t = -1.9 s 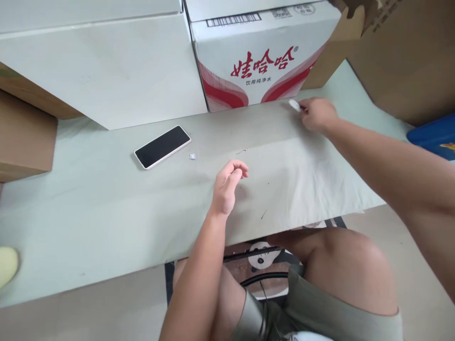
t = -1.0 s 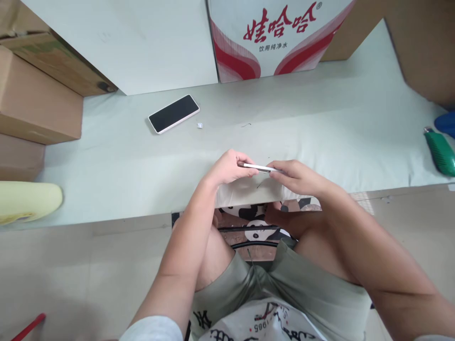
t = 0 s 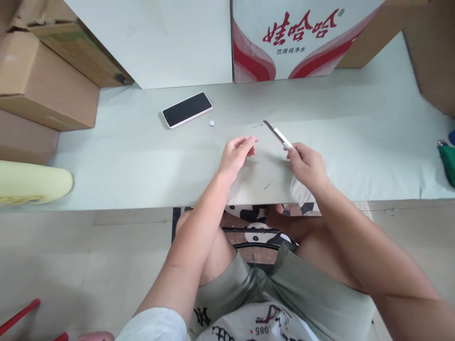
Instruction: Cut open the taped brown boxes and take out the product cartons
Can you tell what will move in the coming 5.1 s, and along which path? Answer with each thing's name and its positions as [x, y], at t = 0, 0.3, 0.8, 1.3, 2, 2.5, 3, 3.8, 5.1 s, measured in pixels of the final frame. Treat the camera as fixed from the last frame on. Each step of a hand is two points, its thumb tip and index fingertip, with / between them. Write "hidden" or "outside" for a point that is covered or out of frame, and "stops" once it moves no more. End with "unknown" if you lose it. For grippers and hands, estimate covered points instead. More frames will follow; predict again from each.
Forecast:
white utility knife: [282, 138] [273, 157] hidden hidden [102, 216] [249, 161] [308, 139] [410, 161] [332, 150]
plain brown cardboard box: [50, 83] [50, 83] [50, 83] [58, 90] [86, 106] [249, 160] [259, 166] [300, 161] [297, 170]
left hand: [261, 135]/[259, 143] [232, 139]/[235, 147] [94, 159]/[115, 167] [93, 166]/[91, 170] [66, 174]/[71, 179] [174, 154]/[180, 144] [213, 156]/[219, 141] [262, 170]/[255, 151] [262, 175]/[260, 175]
right hand: [285, 149]/[283, 154] [295, 155]/[302, 147] [114, 141]/[107, 129] [32, 123]/[18, 109] [77, 132]/[64, 117] [272, 177]/[277, 154] [316, 152]/[317, 148] outside [366, 150]/[341, 144]

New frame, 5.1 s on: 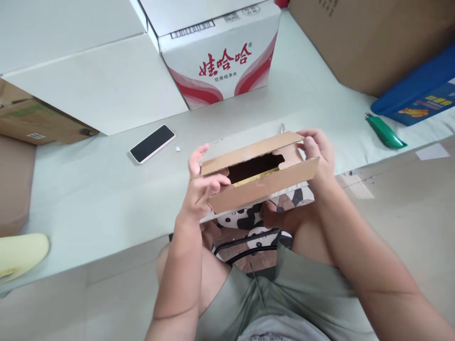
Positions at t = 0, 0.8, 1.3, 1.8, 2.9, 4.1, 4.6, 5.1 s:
plain brown cardboard box: [257, 172] [224, 191] [229, 187] [224, 187] [217, 172] [217, 172] [219, 170] [244, 145]
yellow snack carton: [256, 176] [256, 176] [221, 198] [220, 180] [305, 79] [290, 37] [299, 94] [278, 65]
left hand: [214, 189]/[223, 187] [161, 207]/[160, 206] [170, 207]/[167, 213] [160, 204]/[168, 209] [141, 177]/[131, 161] [146, 62]/[151, 79] [185, 169]/[189, 173] [199, 154]/[210, 161]
right hand: [299, 143]/[285, 141] [271, 241]/[243, 203] [214, 211]/[205, 192] [220, 198]/[219, 178] [317, 89]/[305, 89] [306, 46]/[301, 46] [296, 99]/[295, 109] [277, 85]/[276, 79]

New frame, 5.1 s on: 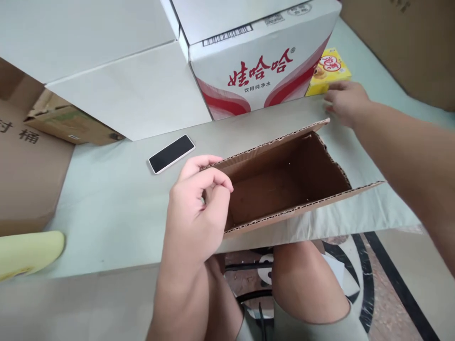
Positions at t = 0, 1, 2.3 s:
plain brown cardboard box: [284, 185] outside [339, 32]
yellow snack carton: [328, 72] [267, 85] hidden
left hand: [219, 187]/[234, 202] [176, 187]/[177, 193] [113, 204]/[112, 200]

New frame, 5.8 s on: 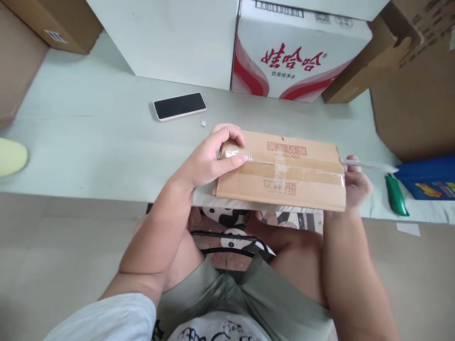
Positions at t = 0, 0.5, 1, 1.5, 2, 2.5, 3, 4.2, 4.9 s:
white utility knife: [368, 165] [365, 166] [360, 167] [353, 168] [356, 179] [360, 191] [364, 203] [356, 181] [360, 186]
left hand: [243, 158]/[241, 149] [244, 157]/[239, 149] [245, 158]/[240, 148] [247, 151]/[243, 145] [248, 152]/[240, 146] [251, 152]/[240, 146] [254, 150]/[240, 146] [249, 152]/[241, 146] [246, 154]/[240, 145]

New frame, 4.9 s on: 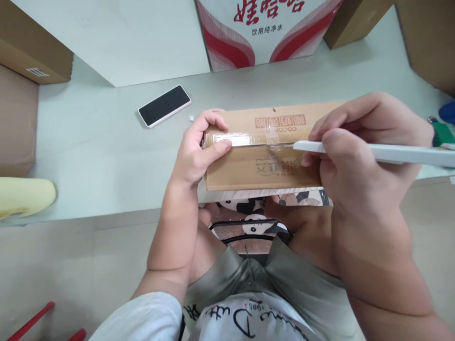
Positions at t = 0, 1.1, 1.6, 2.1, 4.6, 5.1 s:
white utility knife: [373, 152] [368, 156] [367, 169] [368, 176] hidden hidden
taped brown box with red and green print: [272, 149] [271, 149] [274, 147] [272, 149] hidden [290, 151]
right hand: [325, 140]/[324, 145] [309, 143]/[312, 146] [293, 156]/[289, 157] [300, 152]/[295, 156] unknown

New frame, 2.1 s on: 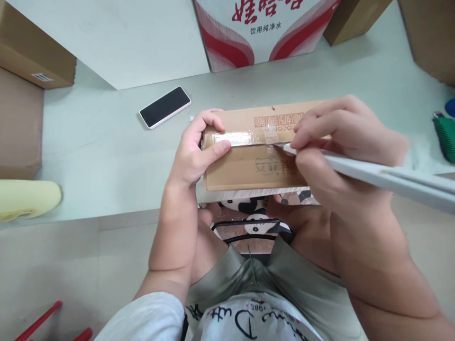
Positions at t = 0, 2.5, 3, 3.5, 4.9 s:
taped brown box with red and green print: [272, 148] hidden [289, 150] [287, 159] [293, 150]

